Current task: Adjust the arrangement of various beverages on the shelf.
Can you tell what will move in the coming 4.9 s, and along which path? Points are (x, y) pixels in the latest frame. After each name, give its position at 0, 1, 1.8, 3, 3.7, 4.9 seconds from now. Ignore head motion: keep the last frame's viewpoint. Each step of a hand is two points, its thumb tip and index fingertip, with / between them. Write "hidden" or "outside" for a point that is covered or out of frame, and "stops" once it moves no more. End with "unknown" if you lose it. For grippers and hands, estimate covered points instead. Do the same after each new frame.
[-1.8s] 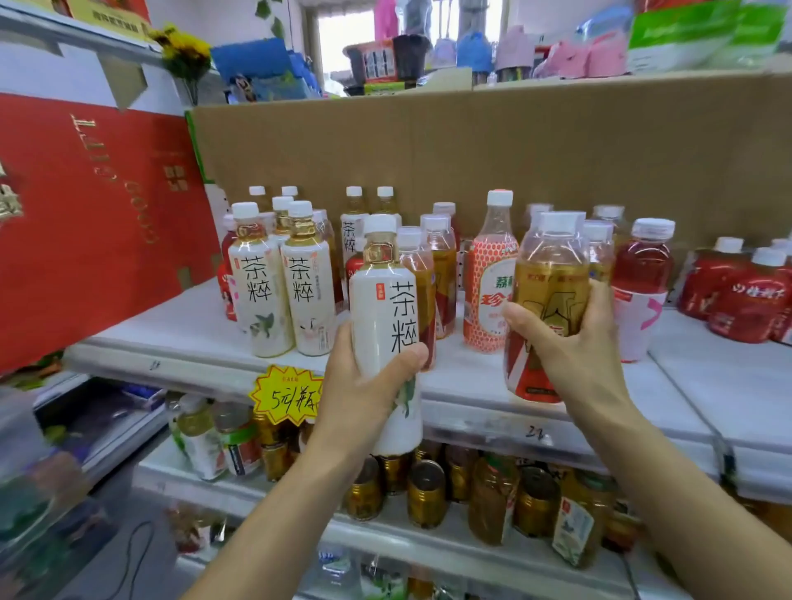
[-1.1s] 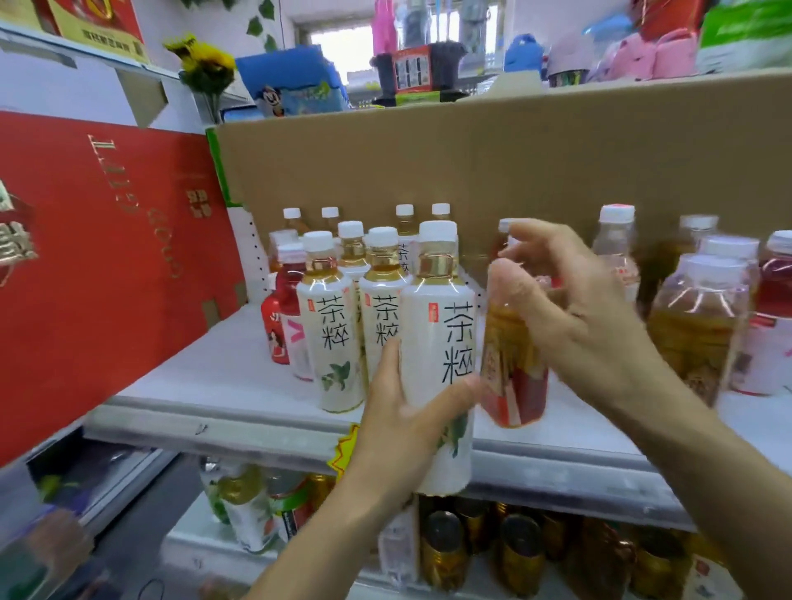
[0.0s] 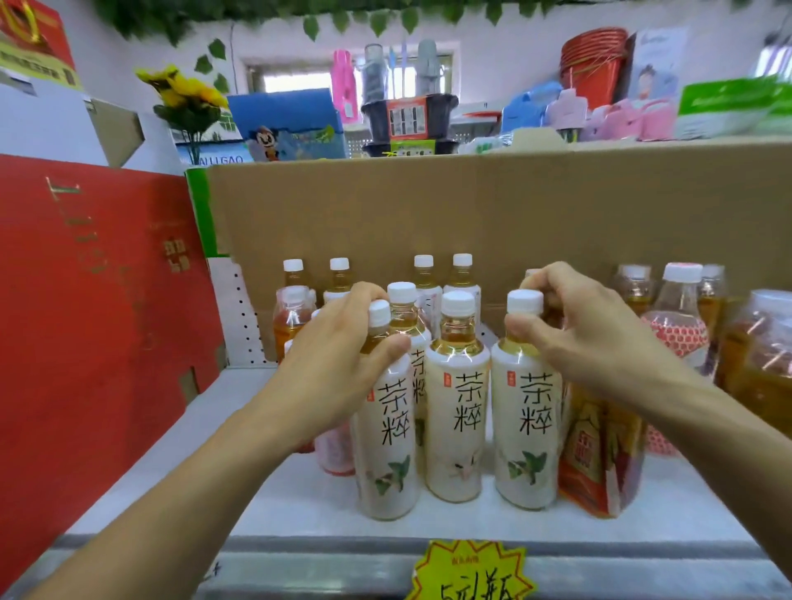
white-label tea bottle with green leaves: (526, 406) (518, 366) (518, 350) stops
white-label tea bottle with green leaves: (385, 414) (362, 422) (327, 424) (234, 382) (235, 362) (238, 367)
gold and red energy drink bottle: (293, 322) (293, 322) (293, 322) (293, 322) (293, 322) (280, 305)
pink vitamin water bottle: (333, 427) (333, 427) (333, 427) (327, 395) (328, 393) (328, 404)
left hand: (409, 332)/(396, 302) (466, 341)/(464, 316) (333, 333)/(316, 332) (257, 323)/(253, 278) (256, 326)/(241, 272) (297, 261)/(281, 227)
right hand: (505, 313)/(515, 299) (505, 301)/(524, 293) (425, 337)/(429, 321) (309, 332)/(303, 315) (312, 332)/(299, 311) (295, 351)/(315, 325)

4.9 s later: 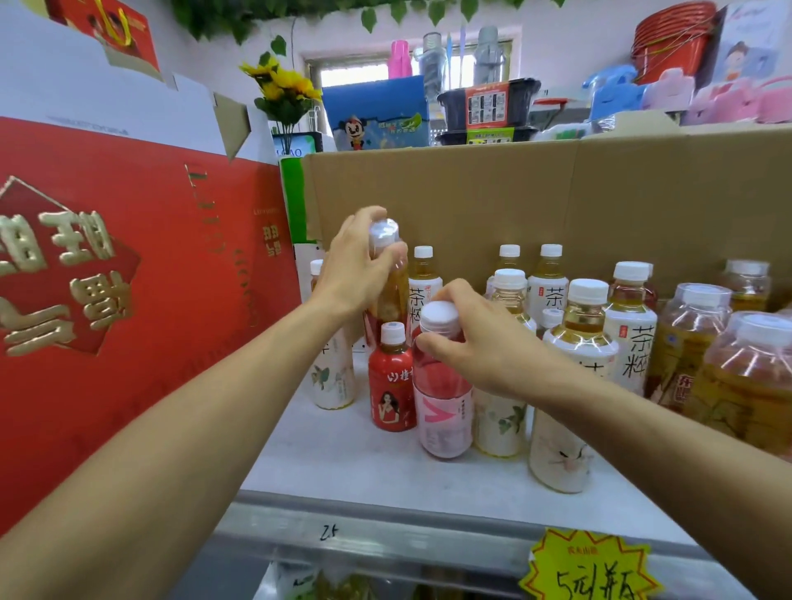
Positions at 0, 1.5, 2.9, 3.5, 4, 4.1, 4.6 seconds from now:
gold and red energy drink bottle: (387, 287) outside outside stops
pink vitamin water bottle: (443, 384) outside outside outside outside outside outside
left hand: (403, 245)/(386, 212) outside outside outside outside outside outside
right hand: (415, 330)/(429, 307) outside outside outside outside outside outside

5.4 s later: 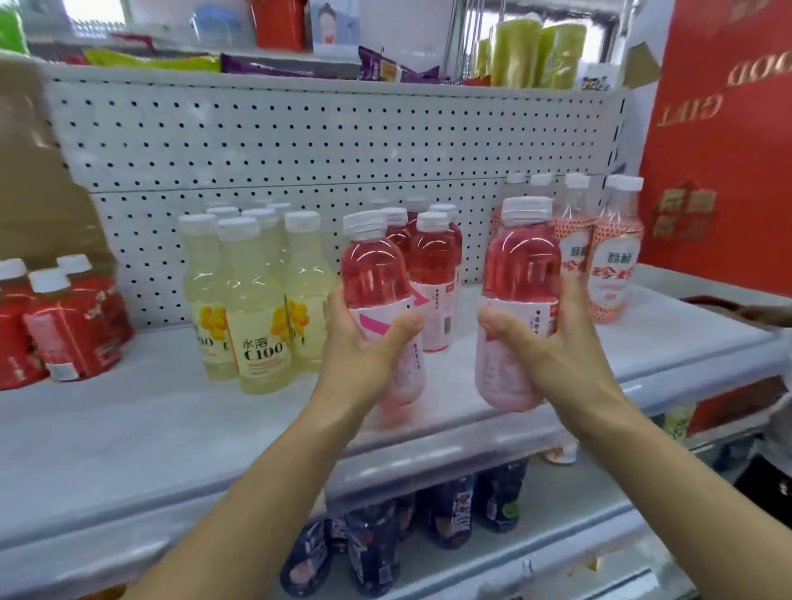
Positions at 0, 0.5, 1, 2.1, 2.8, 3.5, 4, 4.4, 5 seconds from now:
pink vitamin water bottle: (519, 306) (484, 285) (490, 285) hidden hidden hidden hidden hidden hidden
pink vitamin water bottle: (382, 309) (409, 292) (423, 293) hidden hidden hidden hidden hidden hidden
left hand: (430, 312)/(377, 284) (438, 321)/(393, 273) (443, 348)/(405, 299) outside outside outside outside outside outside
right hand: (479, 313)/(518, 265) (454, 304)/(487, 257) (479, 325)/(490, 277) outside outside outside outside outside outside

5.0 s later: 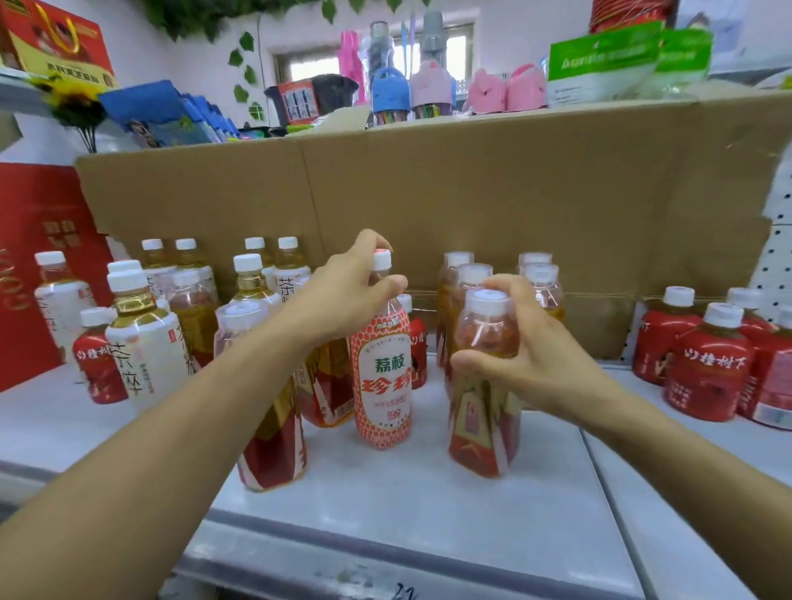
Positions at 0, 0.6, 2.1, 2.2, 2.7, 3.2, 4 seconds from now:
gold and red energy drink bottle: (485, 384) (517, 365) stops
gold and red energy drink bottle: (324, 369) (324, 369) (319, 352) (322, 350) (389, 409) (496, 406) (497, 409)
pink patterned lychee soda bottle: (381, 356) (434, 369) (561, 394) (559, 390) (614, 389) (640, 393) (606, 388)
left hand: (406, 271)/(392, 253) (408, 263)/(407, 232) (345, 328)/(282, 289) (350, 335)/(294, 295) (435, 408)/(378, 343) (557, 413)/(463, 345) (371, 335)/(342, 308)
right hand: (452, 360)/(477, 287) (405, 310)/(440, 236) (526, 337)/(558, 310) (514, 370)/(565, 316) (560, 407)/(622, 363) (583, 409)/(650, 364) (549, 401)/(615, 365)

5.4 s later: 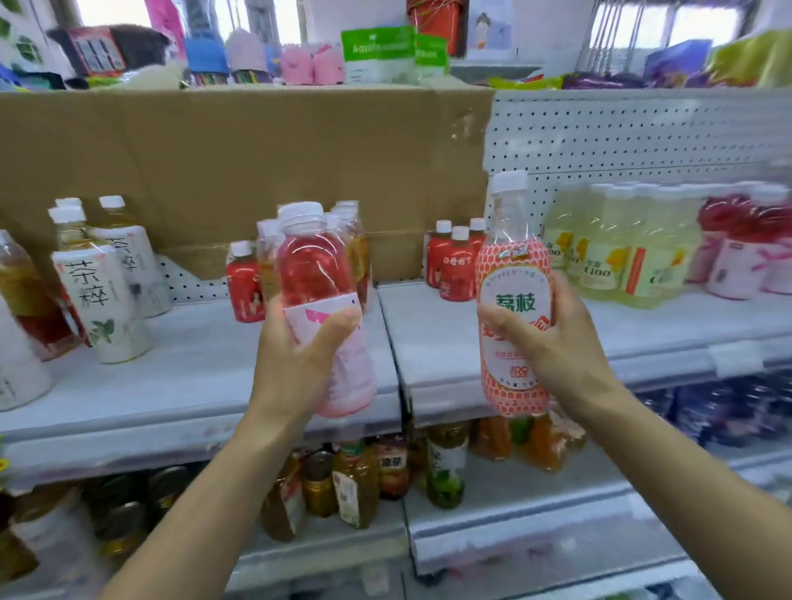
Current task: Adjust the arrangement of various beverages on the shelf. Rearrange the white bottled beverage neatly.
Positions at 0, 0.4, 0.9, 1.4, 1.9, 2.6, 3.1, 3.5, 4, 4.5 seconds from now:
pink vitamin water bottle: (324, 309) (517, 333) (653, 303) (694, 275) (651, 274) (610, 268) (634, 262) (634, 262) hidden hidden
pink patterned lychee soda bottle: (514, 299) outside outside outside outside outside outside hidden hidden hidden
left hand: (358, 308)/(325, 291) (632, 336)/(576, 317) outside/(748, 275) outside outside/(782, 237) outside/(762, 247) outside (704, 592)/(666, 571) outside (262, 475)/(264, 453)
right hand: (481, 306)/(510, 277) (735, 353)/(754, 326) outside outside outside outside outside (728, 592)/(685, 566) outside (296, 473)/(274, 460)

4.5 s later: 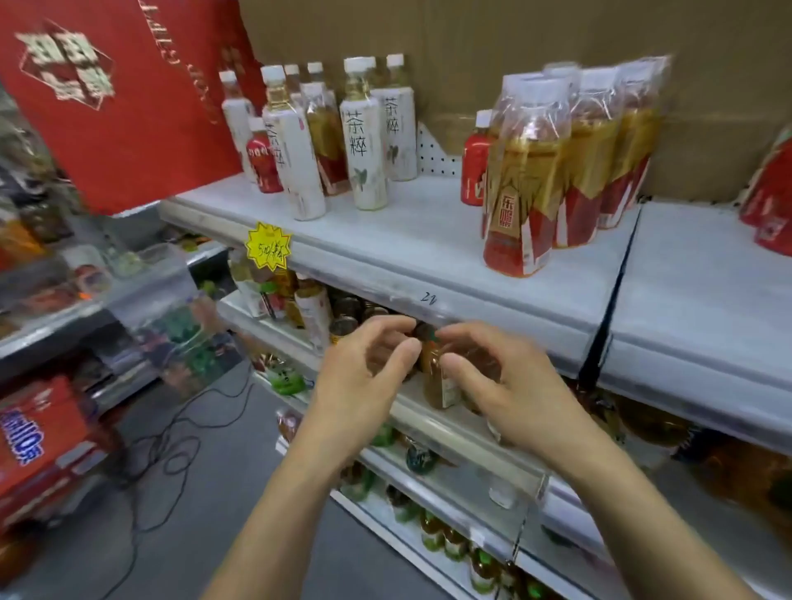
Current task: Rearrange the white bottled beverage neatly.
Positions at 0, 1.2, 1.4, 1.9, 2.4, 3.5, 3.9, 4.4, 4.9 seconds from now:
white-label tea bottle with green leaves: (364, 136) (372, 140) (406, 131) (378, 100) stops
white-label tea bottle with pale flower: (292, 146) (293, 145) (293, 143) (296, 146) (324, 143) (381, 127) stops
white-label tea bottle with green leaves: hidden (270, 121) (270, 121) (270, 121) (285, 136) (302, 138) (343, 124) (336, 122) (336, 122)
gold and red energy drink bottle: (325, 139) (325, 139) (325, 139) (325, 139) (325, 139) (341, 160) (376, 163) (402, 173) (504, 202)
left hand: (414, 342)/(422, 325) (317, 173)/(288, 139) (317, 173)/(286, 134) (310, 179)/(275, 141) (298, 159)/(293, 131) (314, 162)/(304, 135) (351, 157)/(333, 121) (348, 106)/(346, 78) (435, 217)/(503, 157)
right hand: (442, 357)/(428, 336) (350, 164)/(381, 147) (380, 151)/(415, 139) (344, 97)/(350, 106) (298, 105)/(319, 91) (306, 122)/(327, 110) (338, 125)/(367, 102) (368, 128)/(397, 94) (450, 138)/(520, 99)

